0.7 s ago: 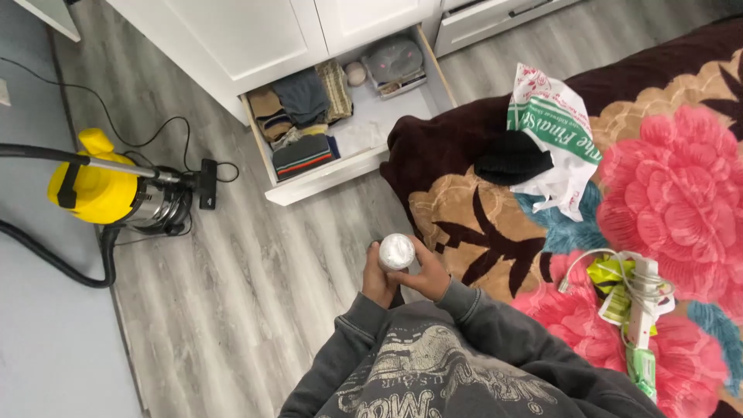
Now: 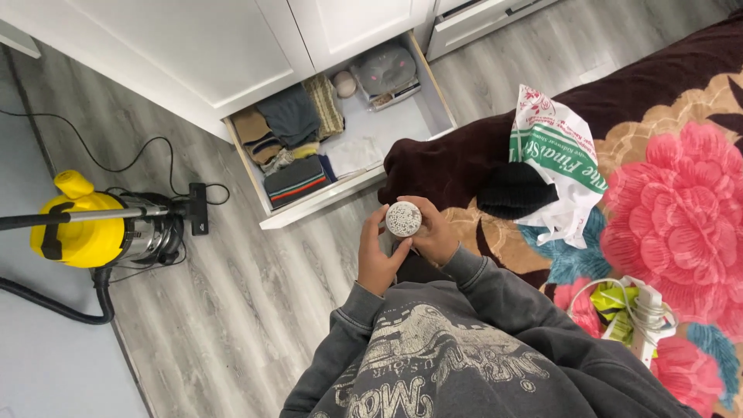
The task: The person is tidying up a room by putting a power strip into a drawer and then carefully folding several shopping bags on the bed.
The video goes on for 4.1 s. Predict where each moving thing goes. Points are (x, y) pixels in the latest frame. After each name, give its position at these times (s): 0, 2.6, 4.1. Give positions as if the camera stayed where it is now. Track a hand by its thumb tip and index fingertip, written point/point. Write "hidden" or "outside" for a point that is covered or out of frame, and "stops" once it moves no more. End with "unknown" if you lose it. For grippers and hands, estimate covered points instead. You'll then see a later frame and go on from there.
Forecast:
small jar with speckled white lid: (403, 218) (354, 72) hidden
left hand: (411, 237)/(385, 203) (366, 168)/(368, 163) (464, 324)/(463, 327)
right hand: (394, 236)/(401, 201) (410, 193)/(411, 189) (435, 364)/(444, 359)

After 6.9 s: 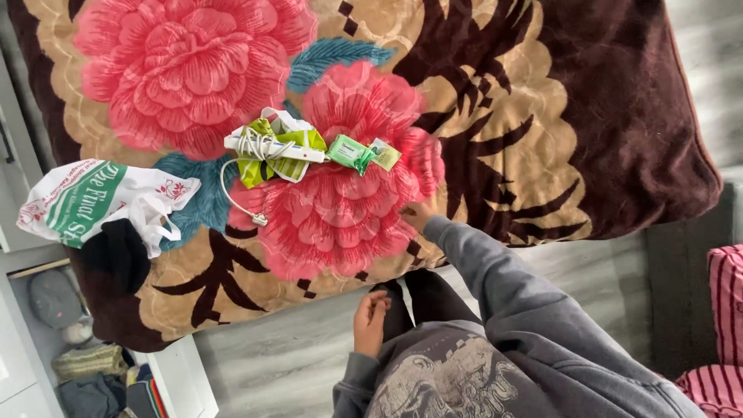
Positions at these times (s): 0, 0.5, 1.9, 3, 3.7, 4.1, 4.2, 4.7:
green pack of wet wipes: (351, 153) (353, 153) (350, 340) outside outside outside outside outside
left hand: (380, 300)/(384, 293) (383, 327)/(390, 322) (351, 331)/(341, 326) outside outside outside outside outside
right hand: (402, 216)/(398, 213) (370, 174)/(366, 176) (373, 283)/(363, 274) outside outside outside outside outside

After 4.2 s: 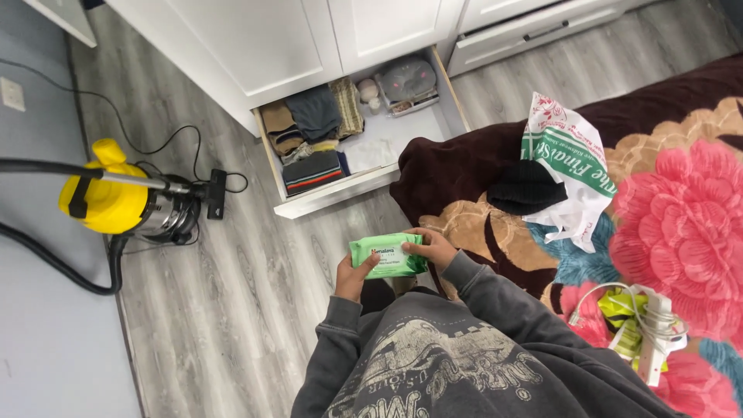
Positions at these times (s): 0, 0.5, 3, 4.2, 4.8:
green pack of wet wipes: (388, 255) (364, 141) (379, 118) stops
left hand: (385, 253)/(374, 247) (367, 148)/(361, 146) unknown
right hand: (398, 246)/(400, 236) (378, 161)/(385, 158) (412, 128)/(409, 131) (362, 347)/(368, 339) outside/(360, 413)

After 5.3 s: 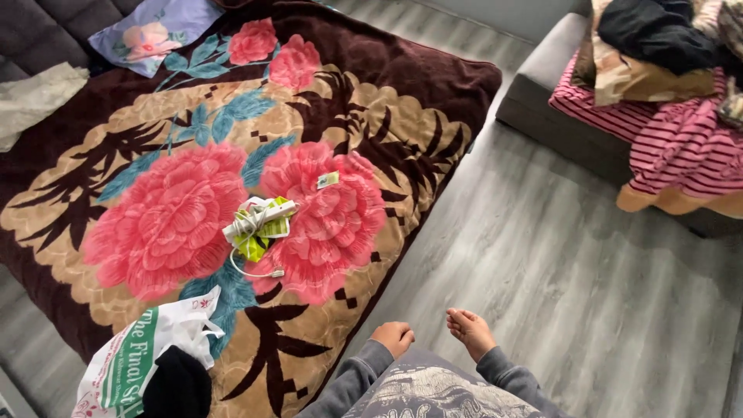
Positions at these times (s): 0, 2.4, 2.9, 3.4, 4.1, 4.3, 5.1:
small yellow-green and white pouch: (327, 180) (320, 182) (299, 218) (341, 337) outside outside outside
left hand: (411, 333)/(411, 343) (311, 343)/(297, 348) (332, 271)/(340, 270) (334, 345)/(331, 341) outside outside outside
right hand: (451, 310)/(447, 312) (330, 184)/(328, 181) (323, 221)/(307, 216) (386, 305)/(355, 318) outside outside outside

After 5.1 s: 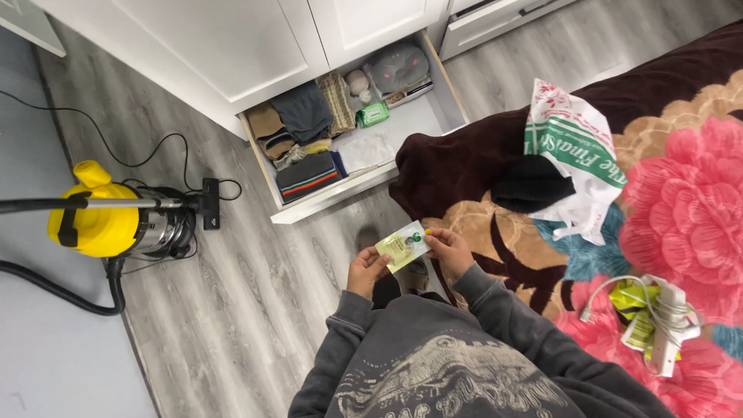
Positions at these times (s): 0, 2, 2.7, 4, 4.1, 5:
small yellow-green and white pouch: (404, 246) (377, 116) stops
left hand: (392, 254)/(387, 249) (363, 173)/(367, 173) (417, 261)/(425, 266) (520, 303)/(522, 314) (521, 301)/(525, 311) (480, 311)/(467, 316)
right hand: (423, 237)/(424, 234) (405, 247)/(401, 246) (415, 357)/(414, 349) (482, 385)/(489, 378) (492, 389)/(499, 383) (618, 357)/(640, 355)

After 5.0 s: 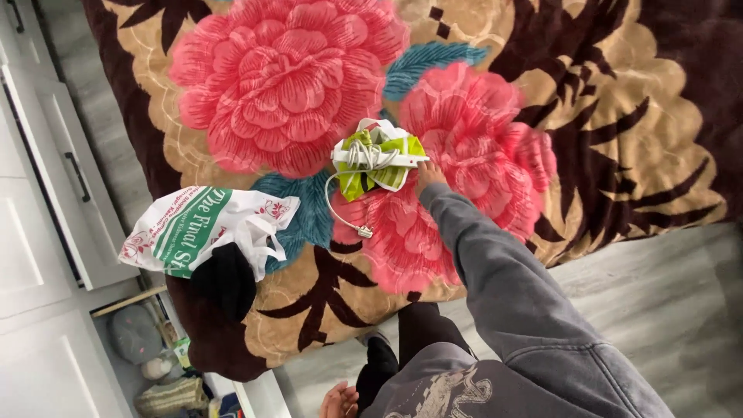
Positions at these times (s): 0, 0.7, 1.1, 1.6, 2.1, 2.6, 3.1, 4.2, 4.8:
white power strip with cord: (380, 159) (388, 165) (394, 265) (405, 329) outside (651, 266) (552, 403) (633, 308) (711, 280)
left hand: (333, 386)/(345, 383) (361, 372)/(369, 367) (361, 338)/(370, 328) (406, 336)/(348, 301) (362, 289)/(360, 251) (330, 271)/(327, 271) (361, 191)/(365, 191) (498, 272)/(493, 286) (374, 239)/(359, 251)
right hand: (418, 183)/(418, 157) (410, 178)/(411, 174) (428, 270)/(426, 267) (461, 354)/(456, 325) outside/(495, 390) (683, 329)/(676, 312) (584, 375)/(564, 349) (639, 342)/(660, 315) (734, 313)/outside

